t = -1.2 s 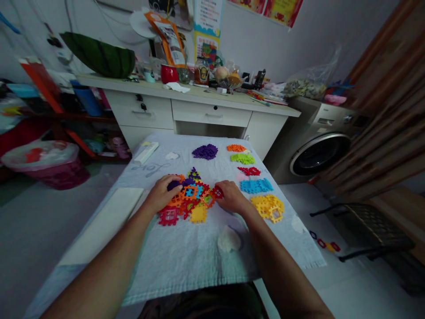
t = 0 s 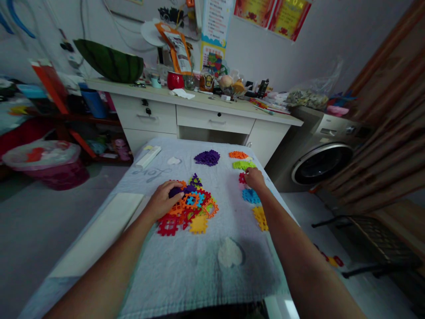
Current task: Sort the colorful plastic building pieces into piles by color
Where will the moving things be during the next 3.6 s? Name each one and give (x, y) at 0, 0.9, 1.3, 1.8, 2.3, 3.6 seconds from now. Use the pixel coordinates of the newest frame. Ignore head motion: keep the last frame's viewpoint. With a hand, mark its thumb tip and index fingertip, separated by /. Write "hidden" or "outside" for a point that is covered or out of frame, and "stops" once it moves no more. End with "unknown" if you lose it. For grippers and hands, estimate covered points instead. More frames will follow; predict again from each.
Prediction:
orange square frame piece: (211, 208) (214, 196) (217, 195) (230, 194) (257, 217) (254, 216)
right hand: (247, 175)/(244, 174) (221, 197)/(221, 195) (219, 199)/(220, 192) (229, 199)/(229, 186) (259, 222)/(252, 208) (253, 221)/(250, 209)

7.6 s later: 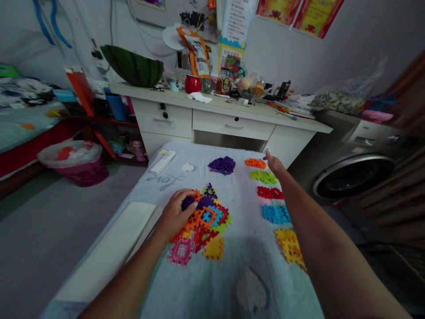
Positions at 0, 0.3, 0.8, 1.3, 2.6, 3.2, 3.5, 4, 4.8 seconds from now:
small orange building piece: hidden hidden hidden (216, 200) (233, 189) (238, 173) (251, 161) (255, 162) hidden
orange square window piece: (195, 217) (195, 217) (195, 217) (195, 218) (198, 199) stops
left hand: (195, 203)/(195, 195) (194, 200)/(197, 195) (194, 208)/(197, 194) (200, 238)/(200, 199) (202, 210)/(195, 190) (199, 209)/(199, 195) (199, 207)/(199, 195) (198, 204)/(198, 195) (186, 197)/(190, 190)
right hand: (266, 150)/(261, 160) (246, 160)/(243, 164) (206, 232)/(204, 207) (212, 203)/(210, 198) (230, 192)/(235, 182) (236, 177)/(237, 172) (254, 164)/(254, 161) (259, 163)/(258, 160) (199, 208)/(194, 194)

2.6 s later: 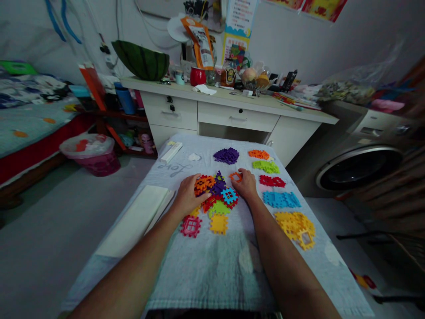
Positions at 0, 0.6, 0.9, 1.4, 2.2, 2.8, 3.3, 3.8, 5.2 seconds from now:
small orange building piece: (236, 177) (241, 162) (254, 152) (258, 153) hidden hidden hidden hidden hidden
orange square window piece: (205, 184) (205, 185) (204, 185) (205, 184) (205, 184) (222, 166) (255, 148) (258, 153) hidden
purple triangle piece: (219, 177) (219, 177) (219, 177) (219, 177) (219, 177) (219, 177) (219, 177) (219, 177) (229, 166)
left hand: (208, 193)/(202, 176) (206, 192)/(206, 181) (206, 190)/(205, 180) (204, 188)/(204, 180) (194, 181)/(198, 176) (196, 185)/(200, 178) stops
right hand: (233, 180)/(238, 171) (239, 166)/(241, 161) (257, 155)/(257, 151) (262, 154)/(261, 151) (206, 191)/(201, 179) (221, 172)/(223, 168) (254, 151)/(256, 149) (263, 153)/(261, 153) (231, 167)/(231, 166)

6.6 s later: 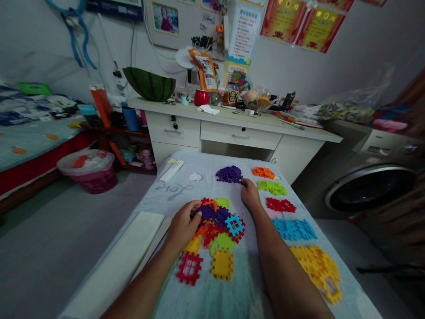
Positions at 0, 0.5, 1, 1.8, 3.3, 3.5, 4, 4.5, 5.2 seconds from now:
purple square frame piece: hidden (223, 212) (223, 212) (224, 192) hidden hidden hidden hidden hidden
blue square window piece: (234, 224) (234, 224) (236, 220) (230, 206) (230, 205) (231, 205) (229, 206) (276, 215) (290, 226)
right hand: (244, 190)/(241, 180) (224, 203)/(222, 200) (228, 209)/(221, 207) (231, 193)/(233, 191) (232, 206)/(231, 203) (233, 205)/(233, 201) (233, 204)/(235, 199) (274, 210)/(275, 210) (300, 217)/(298, 221)

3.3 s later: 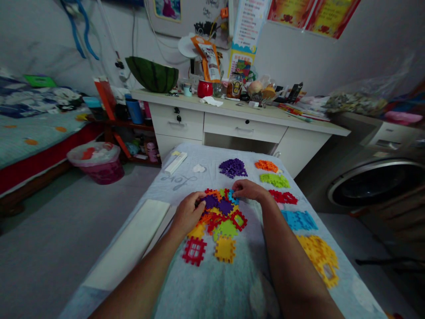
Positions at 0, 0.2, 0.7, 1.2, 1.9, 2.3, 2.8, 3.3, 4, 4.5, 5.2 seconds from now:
blue square window piece: (232, 196) (233, 196) (232, 196) (277, 205) (291, 217) hidden hidden hidden hidden hidden hidden
red square frame piece: hidden hidden hidden (227, 197) (227, 197) (227, 197) (228, 197) (264, 188) (285, 196) hidden hidden
right hand: (234, 197)/(234, 194) (235, 196)/(235, 192) (236, 194)/(237, 190) (276, 200)/(277, 200) (301, 209)/(299, 212) (267, 203)/(263, 200) (231, 203)/(230, 197) (271, 183)/(268, 190) (297, 190)/(294, 194) (244, 213)/(242, 204) (241, 227)/(239, 211)

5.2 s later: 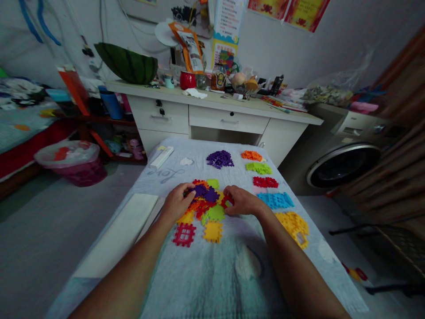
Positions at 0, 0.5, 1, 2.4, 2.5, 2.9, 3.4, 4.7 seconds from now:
red square frame piece: (227, 202) (269, 180) (268, 182) hidden hidden hidden hidden hidden
solid purple square piece: (201, 191) (201, 191) (201, 191) (227, 161) (227, 160) (223, 160) hidden hidden
right hand: (228, 211)/(226, 197) (272, 183)/(267, 175) (274, 181)/(270, 171) (233, 162)/(235, 164) (233, 162)/(235, 164) (230, 168)/(230, 165) (222, 177)/(221, 177) (217, 190)/(214, 185)

